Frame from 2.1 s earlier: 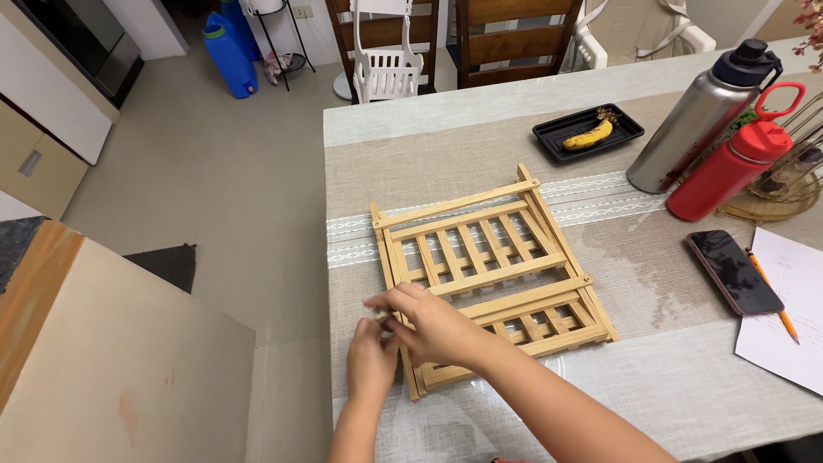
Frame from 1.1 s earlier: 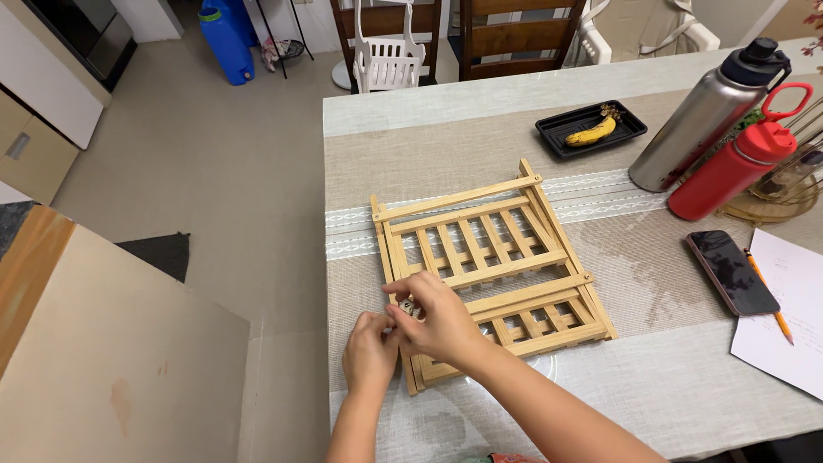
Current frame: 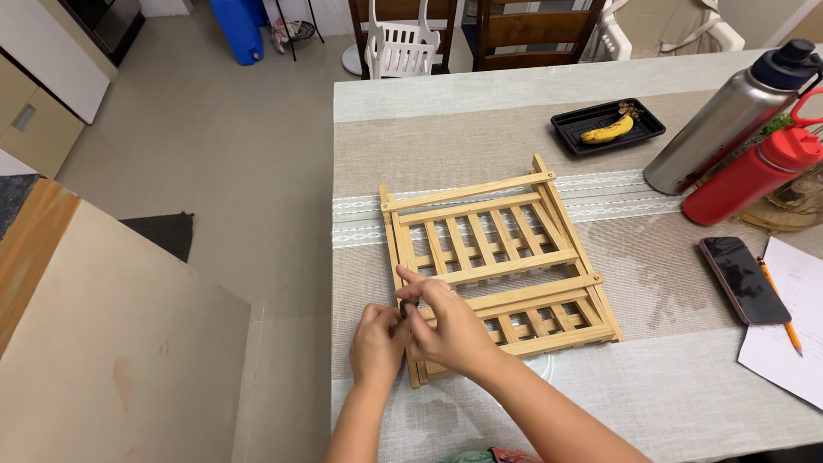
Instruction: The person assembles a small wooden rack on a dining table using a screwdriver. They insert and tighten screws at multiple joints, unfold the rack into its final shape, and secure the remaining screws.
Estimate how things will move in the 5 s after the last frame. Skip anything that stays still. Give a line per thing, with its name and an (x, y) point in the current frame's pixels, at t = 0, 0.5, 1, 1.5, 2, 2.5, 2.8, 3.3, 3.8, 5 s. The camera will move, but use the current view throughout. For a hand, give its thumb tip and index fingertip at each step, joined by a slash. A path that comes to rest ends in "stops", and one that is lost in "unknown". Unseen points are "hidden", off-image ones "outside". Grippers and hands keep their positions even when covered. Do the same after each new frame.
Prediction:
black-handled screwdriver: (406, 309) (407, 312) (401, 303) (412, 302) (417, 308) (419, 301) (405, 307) (413, 297) (409, 296) (519, 291)
right hand: (405, 314)/(405, 296) (412, 316)/(405, 299) (409, 307)/(392, 291) (397, 305)/(401, 293) (398, 306)/(400, 283) (407, 310)/(408, 297) (398, 315)/(399, 298) (409, 308)/(402, 285) (413, 301)/(392, 281) (547, 281)/(536, 262)

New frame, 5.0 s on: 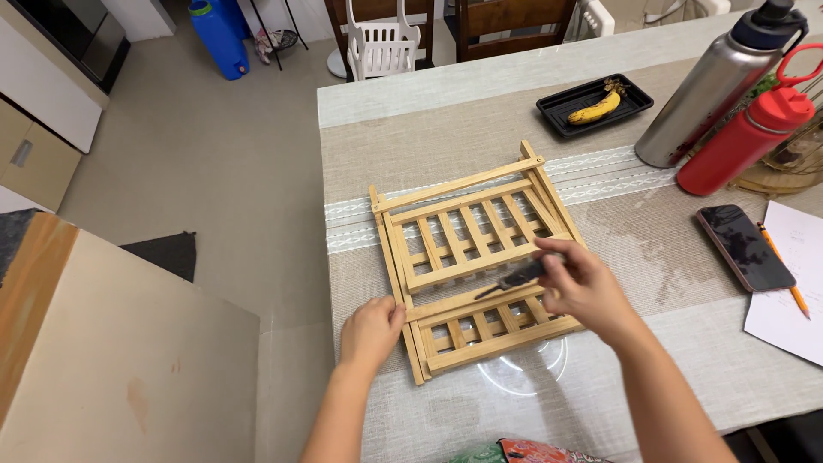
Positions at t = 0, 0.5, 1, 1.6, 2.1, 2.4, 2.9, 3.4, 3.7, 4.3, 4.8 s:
wooden slatted folding rack: (478, 260) (478, 260) (478, 260) (478, 260) (478, 260) (478, 260) (478, 260) (478, 260) (478, 260) (483, 258) (458, 267)
black-handled screwdriver: (517, 278) (590, 298) (607, 298) (603, 298) (603, 302) (620, 300) (699, 285) (702, 311) (706, 309) (624, 257) (594, 292)
left hand: (405, 306)/(393, 317) (409, 312)/(396, 312) (404, 315)/(394, 305) (404, 316)/(399, 306) (402, 307)/(390, 307) (449, 289)/(446, 280) (637, 254)/(633, 251) (630, 240)/(627, 240) (632, 219)/(636, 214) (557, 316)/(562, 304) (501, 345)/(524, 331)
right hand: (544, 265)/(532, 247) (628, 293)/(613, 280) (644, 291)/(624, 282) (640, 289)/(619, 281) (639, 295)/(616, 286) (650, 296)/(625, 286) (699, 319)/(689, 318) (704, 339)/(700, 329) (710, 337)/(702, 321) (643, 273)/(626, 258) (623, 302)/(608, 291)

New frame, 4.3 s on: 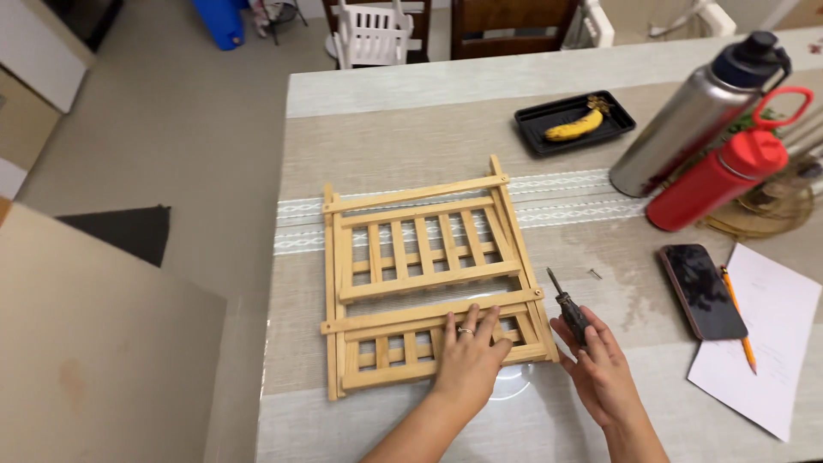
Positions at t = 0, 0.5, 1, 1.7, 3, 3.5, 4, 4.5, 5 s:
wooden slatted folding rack: (431, 283) (403, 289) (403, 295) (406, 290) (405, 295) (403, 306) (416, 275) (433, 270) (444, 267)
black-handled screwdriver: (570, 311) (503, 355) (468, 364) (418, 367) (570, 330) (588, 371) stops
left hand: (494, 359)/(502, 347) (427, 382)/(454, 371) (493, 362)/(497, 337) (493, 363)/(496, 338) (415, 391)/(407, 360) (404, 405)/(413, 379) (395, 375)/(414, 360) (413, 394)/(428, 360) (423, 321)/(426, 301)
right hand: (590, 329)/(579, 307) (564, 356)/(554, 340) (551, 363)/(562, 339) (537, 358)/(548, 336) (597, 364)/(613, 353) (519, 308)/(505, 305) (524, 263)/(528, 241) (594, 237)/(522, 219) (580, 228)/(538, 219)

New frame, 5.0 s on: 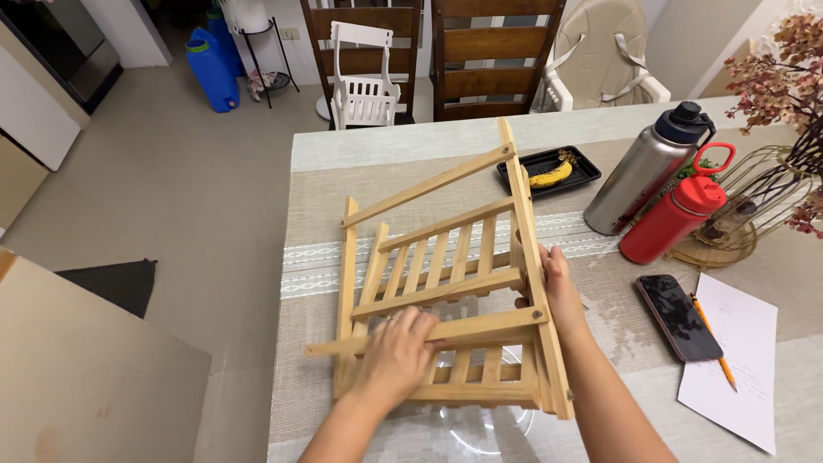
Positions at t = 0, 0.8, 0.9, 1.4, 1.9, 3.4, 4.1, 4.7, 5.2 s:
wooden slatted folding rack: (444, 293) (459, 258) (462, 256) (417, 228) (407, 234) (525, 279) (469, 263) (439, 285) (450, 272)
left hand: (432, 342)/(433, 323) (459, 375)/(460, 328) (453, 363)/(459, 321) (399, 221)/(405, 225) (379, 159)/(405, 172) (473, 298)/(469, 282) (373, 328)/(360, 305) (443, 266)/(450, 257) (421, 262)/(444, 246)
right hand: (560, 246)/(523, 242) (549, 212)/(529, 210) (549, 200)/(533, 191) (496, 202)/(487, 171) (455, 265)/(472, 237) (525, 289)/(508, 293) (522, 289)/(517, 285) (501, 290)/(492, 285) (501, 289)/(487, 281)

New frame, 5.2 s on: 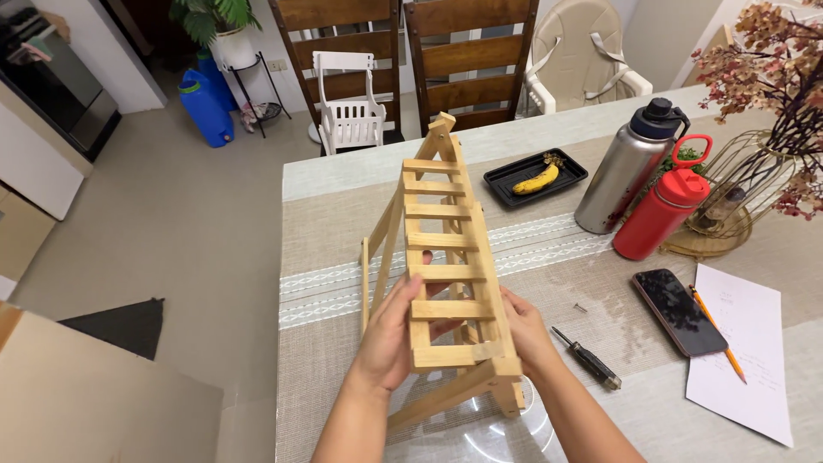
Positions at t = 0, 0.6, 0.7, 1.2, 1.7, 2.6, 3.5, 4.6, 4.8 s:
wooden slatted folding rack: (444, 283) (447, 279) (445, 284) (456, 281) (475, 279) (477, 281) (480, 281) (470, 286) (467, 289)
left hand: (409, 279)/(433, 260) (431, 333)/(431, 320) (426, 341)/(419, 322) (420, 337)/(429, 332) (409, 335)/(394, 308) (417, 313)/(412, 298) (458, 313)/(412, 302) (454, 317)/(418, 297) (450, 321)/(413, 301)
right hand: (497, 294)/(483, 287) (503, 287)/(484, 282) (501, 289)/(489, 282) (511, 285)/(495, 288) (513, 285)/(487, 279) (505, 280)/(485, 283) (525, 280)/(500, 279) (513, 290)/(489, 284) (516, 292)/(490, 287)

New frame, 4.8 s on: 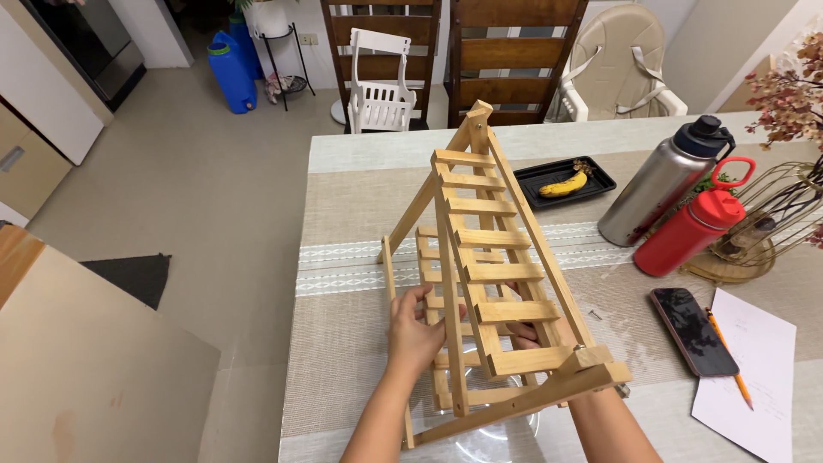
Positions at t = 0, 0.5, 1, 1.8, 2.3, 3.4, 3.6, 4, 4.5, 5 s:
wooden slatted folding rack: (486, 283) (508, 282) (506, 284) (464, 263) (492, 268) (464, 259) (456, 248) (466, 240) (473, 239) (478, 241)
left hand: (466, 312)/(429, 288) (461, 303)/(428, 285) (418, 314)/(409, 302) (389, 284)/(390, 278) (407, 321)/(406, 311) (413, 317)/(427, 295) (407, 321)/(422, 294) (447, 316)/(443, 296) (378, 272)/(360, 253) (464, 269)/(471, 253)
right hand: (535, 292)/(509, 284) (534, 291)/(511, 285) (523, 290)/(503, 287) (506, 271)/(491, 280) (601, 252)/(552, 251) (581, 211)/(586, 185) (569, 182)/(567, 162) (591, 140)/(590, 123) (611, 239)/(635, 216) (568, 276)/(569, 260)

